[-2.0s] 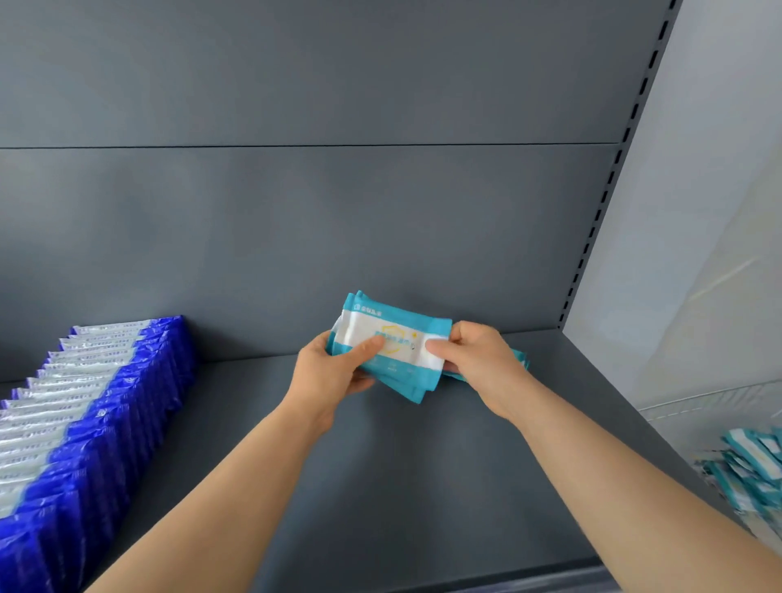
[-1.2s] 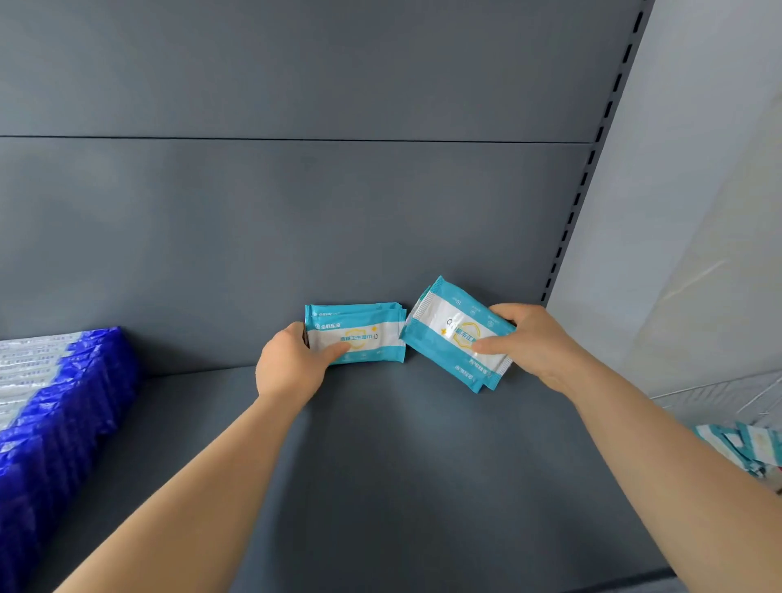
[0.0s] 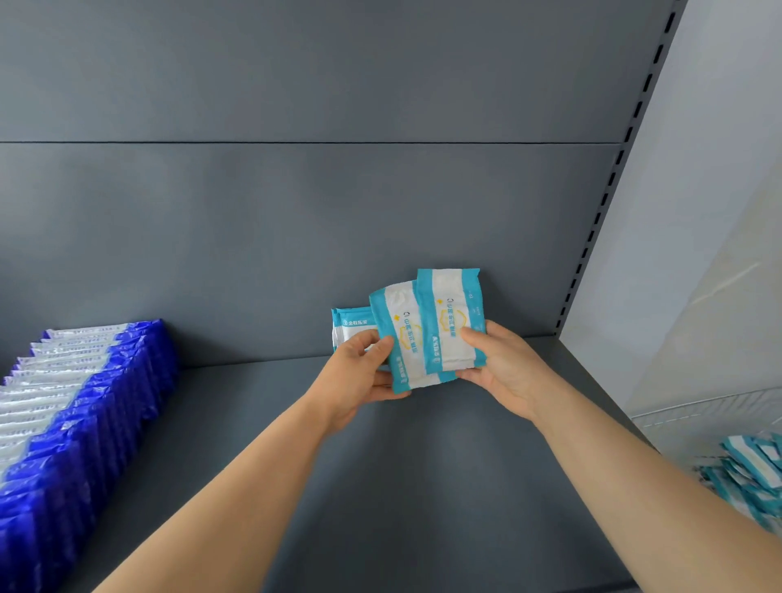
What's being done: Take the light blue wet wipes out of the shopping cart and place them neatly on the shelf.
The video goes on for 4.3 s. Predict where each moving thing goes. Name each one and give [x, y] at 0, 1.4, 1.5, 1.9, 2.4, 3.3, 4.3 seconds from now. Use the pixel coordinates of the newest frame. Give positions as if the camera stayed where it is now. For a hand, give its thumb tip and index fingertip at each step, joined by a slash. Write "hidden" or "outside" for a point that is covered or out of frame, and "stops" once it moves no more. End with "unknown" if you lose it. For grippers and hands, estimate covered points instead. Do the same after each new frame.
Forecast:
bunch of light blue wet wipe packs: [430, 328] [378, 346] [379, 346] [379, 348] [388, 350] hidden hidden
bunch of light blue wet wipe packs: hidden hidden hidden hidden hidden outside [756, 460]
left hand: [393, 341]/[404, 342] [353, 359]/[340, 338] [351, 355]/[338, 333] [347, 348]/[331, 333] [525, 409]/[511, 405] outside [756, 461]/[730, 454]
right hand: [457, 329]/[445, 321] [401, 350]/[411, 345] [401, 349]/[418, 342] [413, 347]/[422, 341] [592, 403]/[582, 372] outside outside

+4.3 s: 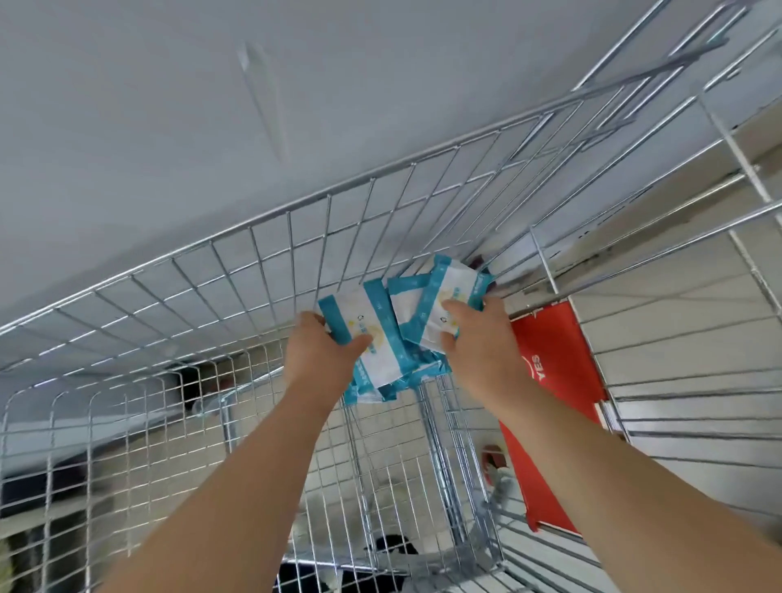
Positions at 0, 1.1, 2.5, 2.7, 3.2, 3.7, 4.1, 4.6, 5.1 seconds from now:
bunch of light blue wet wipe packs: [367, 334] [371, 350] [284, 378] [260, 387] [206, 439] hidden hidden hidden hidden
bunch of light blue wet wipe packs: hidden hidden [373, 360] [361, 374] [332, 391] hidden hidden hidden hidden
left hand: [368, 334]/[333, 325] [371, 352]/[353, 331] [286, 380]/[268, 365] [261, 389]/[242, 374] [199, 440]/[183, 419] unknown
right hand: [448, 325]/[448, 292] [432, 349]/[430, 304] [369, 368]/[373, 356] [353, 381]/[363, 372] [321, 405]/[332, 389] unknown

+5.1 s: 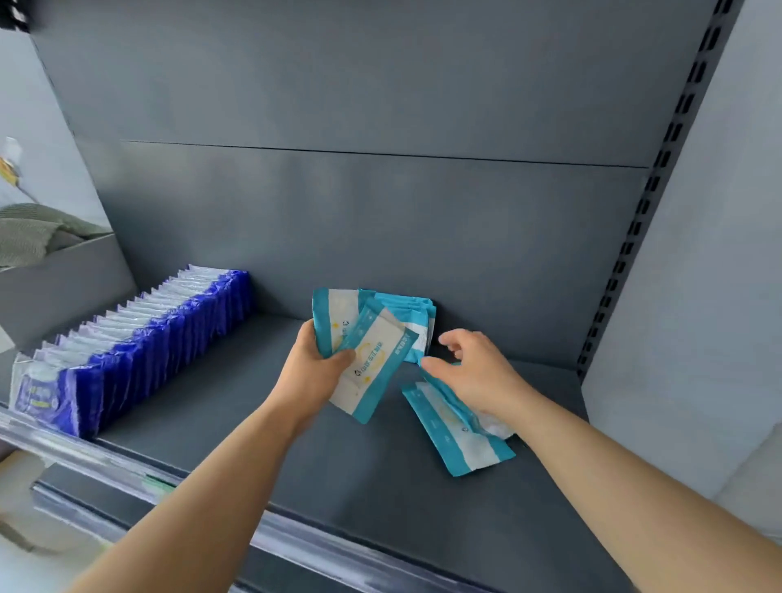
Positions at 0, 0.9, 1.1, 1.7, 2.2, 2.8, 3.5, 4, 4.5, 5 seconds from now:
bunch of light blue wet wipe packs: [362, 348] [345, 350] [339, 354] [355, 346] [383, 338] [381, 337] [355, 316] [355, 316] hidden hidden
bunch of light blue wet wipe packs: [458, 424] [425, 409] [425, 409] [425, 409] [451, 406] [444, 415] [400, 352] [394, 357] [412, 345] [386, 354]
left hand: [351, 350]/[340, 322] [324, 357]/[330, 328] [326, 349]/[330, 306] [350, 342]/[345, 327] [379, 330]/[350, 323] [366, 340]/[340, 319] [364, 343]/[366, 325] [360, 338]/[361, 325] [346, 352]/[352, 340] [352, 359]/[352, 347]
right hand: [423, 360]/[439, 337] [383, 308]/[383, 313] [362, 318]/[360, 317] [400, 350]/[407, 315] [460, 413]/[478, 396] [442, 406]/[460, 399] [424, 338]/[424, 325] [420, 346]/[423, 329] [441, 348]/[463, 327] [389, 364]/[416, 360]

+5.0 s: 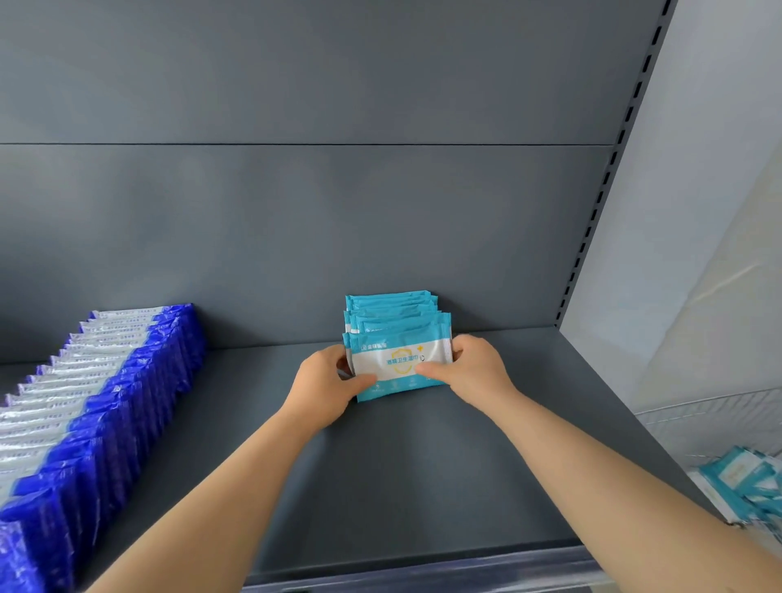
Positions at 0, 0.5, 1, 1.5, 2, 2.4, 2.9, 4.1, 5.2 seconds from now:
bunch of light blue wet wipe packs: hidden hidden hidden hidden hidden hidden outside [719, 507] [687, 492]
bunch of light blue wet wipe packs: hidden hidden hidden hidden hidden hidden [743, 469] [743, 469] [721, 477]
left hand: [371, 374]/[364, 361] [362, 362]/[362, 345] [356, 361]/[347, 352] [355, 364]/[371, 335] [435, 351]/[426, 327] outside outside [716, 509]/[693, 494] [686, 485]/[674, 481]
right hand: [415, 367]/[435, 356] [423, 362]/[419, 336] [425, 352]/[434, 336] [422, 348]/[417, 328] [518, 363]/[516, 339] outside outside [748, 507]/[740, 507] [723, 475]/[736, 474]

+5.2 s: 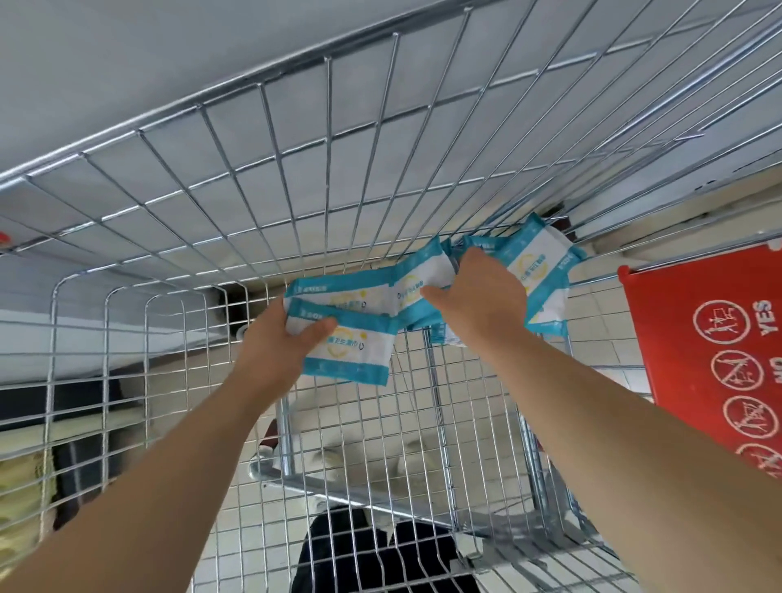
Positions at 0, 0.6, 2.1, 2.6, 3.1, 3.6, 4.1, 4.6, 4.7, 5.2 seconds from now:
bunch of light blue wet wipe packs: [343, 325] [295, 338] hidden hidden hidden hidden hidden hidden hidden hidden
bunch of light blue wet wipe packs: [422, 286] [411, 318] hidden hidden hidden hidden hidden hidden hidden hidden
left hand: [331, 321]/[318, 310] [278, 325]/[271, 325] unknown
right hand: [428, 280]/[461, 272] [425, 306]/[432, 302] unknown

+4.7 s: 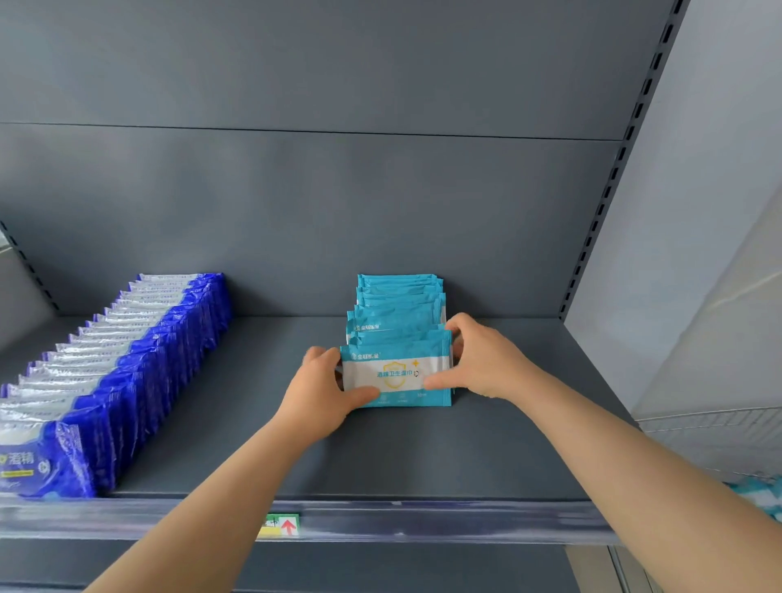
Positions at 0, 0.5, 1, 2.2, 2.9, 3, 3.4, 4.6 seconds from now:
bunch of light blue wet wipe packs: [397, 372] [398, 359] [398, 364] [489, 369] hidden hidden hidden hidden
left hand: [378, 389]/[353, 364] [379, 371]/[349, 313] [378, 367]/[345, 318] [775, 445]/[751, 432] outside outside [761, 480]/[748, 470] [756, 514]/[736, 501]
right hand: [422, 383]/[441, 337] [421, 380]/[439, 319] [423, 374]/[444, 321] outside outside outside outside outside

